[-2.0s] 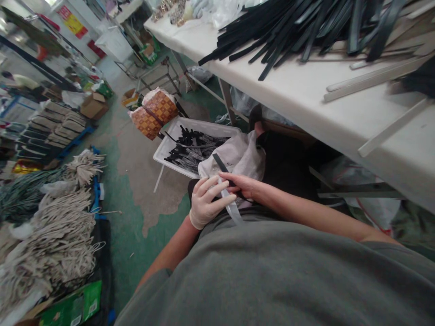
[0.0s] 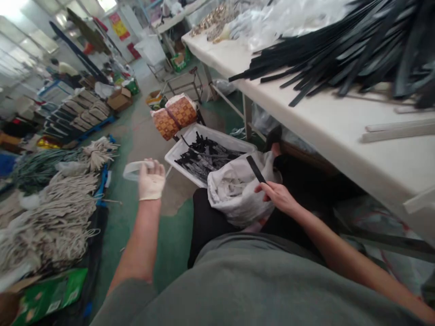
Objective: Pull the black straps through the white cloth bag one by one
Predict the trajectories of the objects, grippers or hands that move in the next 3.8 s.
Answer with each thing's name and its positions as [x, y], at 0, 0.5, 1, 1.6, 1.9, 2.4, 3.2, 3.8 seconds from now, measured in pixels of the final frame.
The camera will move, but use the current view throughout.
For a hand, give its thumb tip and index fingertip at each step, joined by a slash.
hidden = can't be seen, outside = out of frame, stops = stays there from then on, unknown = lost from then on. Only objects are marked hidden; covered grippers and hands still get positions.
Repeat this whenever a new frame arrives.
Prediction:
black strap: [257, 172] [232, 214] [232, 184] [231, 182] [230, 184] [241, 193] [221, 203] [224, 206]
translucent plastic sleeve: [133, 168] [199, 193] [206, 197] [207, 204] [208, 201] [203, 193] [204, 193] [189, 200]
left hand: [142, 167]/[146, 165] [205, 193]/[209, 194] [218, 198]/[222, 194] [226, 198]/[230, 199] [227, 197]/[231, 199] [208, 188]/[211, 194] [219, 199]/[221, 202] [202, 198]/[206, 200]
right hand: [258, 186]/[256, 193] [243, 224]/[254, 239] [225, 199]/[227, 205] [232, 197]/[234, 200] [232, 197]/[235, 202] [247, 204]/[251, 220] [230, 211]/[236, 222] [237, 210]/[230, 195]

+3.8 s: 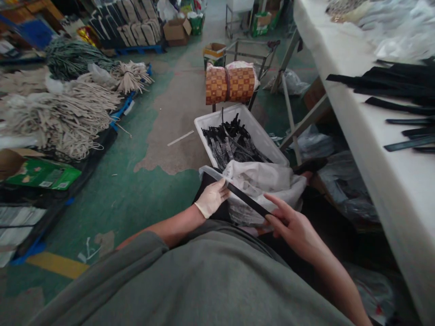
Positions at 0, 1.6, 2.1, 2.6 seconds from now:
black strap: [247, 200] [276, 235] [242, 215] [225, 204]
translucent plastic sleeve: [214, 174] hidden hidden [218, 196]
right hand: [263, 212]/[259, 194] [268, 238]/[262, 229] [243, 217]/[242, 209] unknown

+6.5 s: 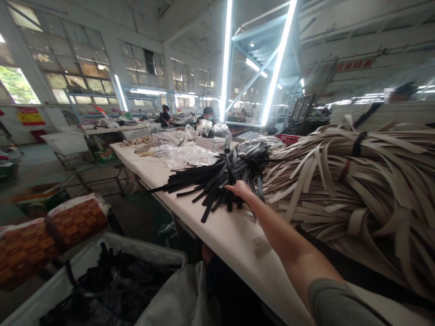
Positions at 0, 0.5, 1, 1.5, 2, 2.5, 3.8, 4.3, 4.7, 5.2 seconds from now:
bunch of black straps: [231, 175] [241, 180] [241, 310] outside outside outside outside outside outside [187, 310]
right hand: [225, 188]/[232, 190] [234, 177]/[233, 179] outside unknown

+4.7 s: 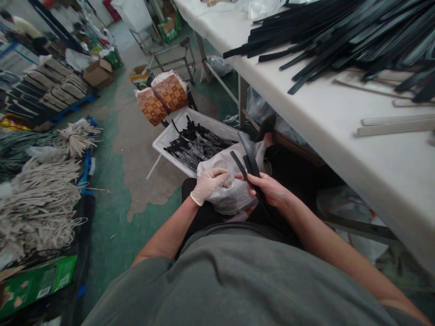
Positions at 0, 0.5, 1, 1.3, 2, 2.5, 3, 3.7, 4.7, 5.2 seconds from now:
bunch of black straps: [256, 176] [266, 141] [248, 143] [248, 177] [225, 182] [233, 179] [233, 188] [220, 195] [213, 190] [205, 191]
translucent plastic sleeve: [229, 176] [228, 170] [217, 188] [214, 189] [226, 203] [212, 194] [145, 202] [186, 201] [178, 199] [179, 196]
black strap: hidden hidden hidden hidden [216, 189] [223, 185] [222, 194] [213, 201] [209, 203] [207, 203]
left hand: [230, 174]/[228, 175] [215, 190]/[219, 189] [214, 204]/[213, 207] [216, 194]/[218, 199] [232, 203]/[230, 205] [201, 190]/[204, 193] [173, 191]/[175, 191] [198, 193]/[202, 194] [193, 196]/[198, 197] [194, 197]/[200, 196]
right hand: [246, 175]/[242, 179] [253, 131]/[253, 137] [234, 136]/[237, 139] [234, 174]/[236, 176] [226, 195]/[230, 197] [231, 192]/[235, 195] [229, 199]/[235, 202] [224, 205]/[231, 208] [213, 202]/[222, 209] [211, 203]/[220, 210]

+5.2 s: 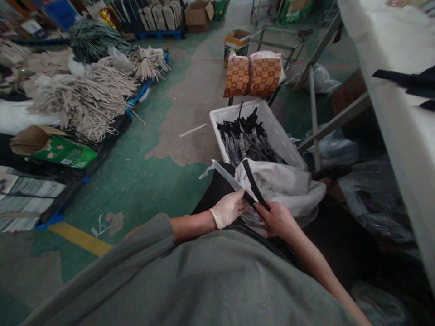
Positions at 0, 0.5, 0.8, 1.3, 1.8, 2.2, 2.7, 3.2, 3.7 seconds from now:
bunch of black straps: [257, 190] [266, 198] [263, 202] [251, 194] [249, 187] [255, 187] [274, 196] [292, 244] [314, 202]
translucent plastic sleeve: [227, 176] [226, 181] [225, 182] [224, 178] [225, 178] [228, 178] [230, 177] [232, 179] [246, 199]
black strap: [250, 201] [251, 206] [252, 211] [247, 206] [250, 204] [255, 206] [260, 209] [264, 216] [274, 224]
left hand: [241, 187]/[246, 190] [237, 190]/[244, 195] [236, 187]/[240, 191] [241, 189]/[244, 193] [245, 187]/[248, 195] [248, 188]/[250, 195] [247, 186]/[251, 190] [249, 189]/[253, 192] [248, 191]/[255, 198]
right hand: [256, 204]/[261, 216] [261, 213]/[267, 228] [261, 219]/[267, 236] [249, 204]/[252, 214] [251, 203]/[255, 215] [256, 206]/[259, 219] [265, 214]/[262, 213] [278, 232]/[270, 226] [289, 216]/[291, 226]

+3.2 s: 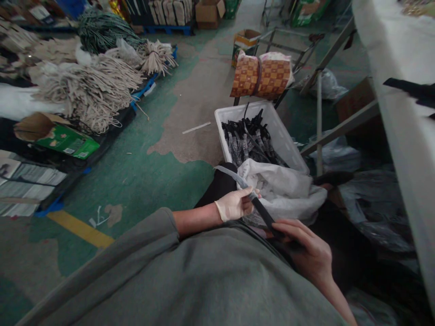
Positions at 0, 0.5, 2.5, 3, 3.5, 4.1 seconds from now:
bunch of black straps: [292, 244] [317, 204] [373, 199] [326, 220] [328, 221] [307, 197]
translucent plastic sleeve: [235, 177] [248, 198] [275, 122] hidden hidden hidden
black strap: [265, 216] [275, 224] [275, 114] hidden hidden hidden
left hand: [251, 188]/[256, 191] [251, 190]/[257, 198] [271, 141]/[266, 142] [265, 191]/[261, 191] [270, 187]/[266, 190] [284, 221]/[281, 222]
right hand: [279, 231]/[272, 226] [291, 217]/[292, 227] [359, 206]/[352, 205] [330, 232]/[330, 224] [330, 232]/[329, 225] [282, 205]/[279, 208]

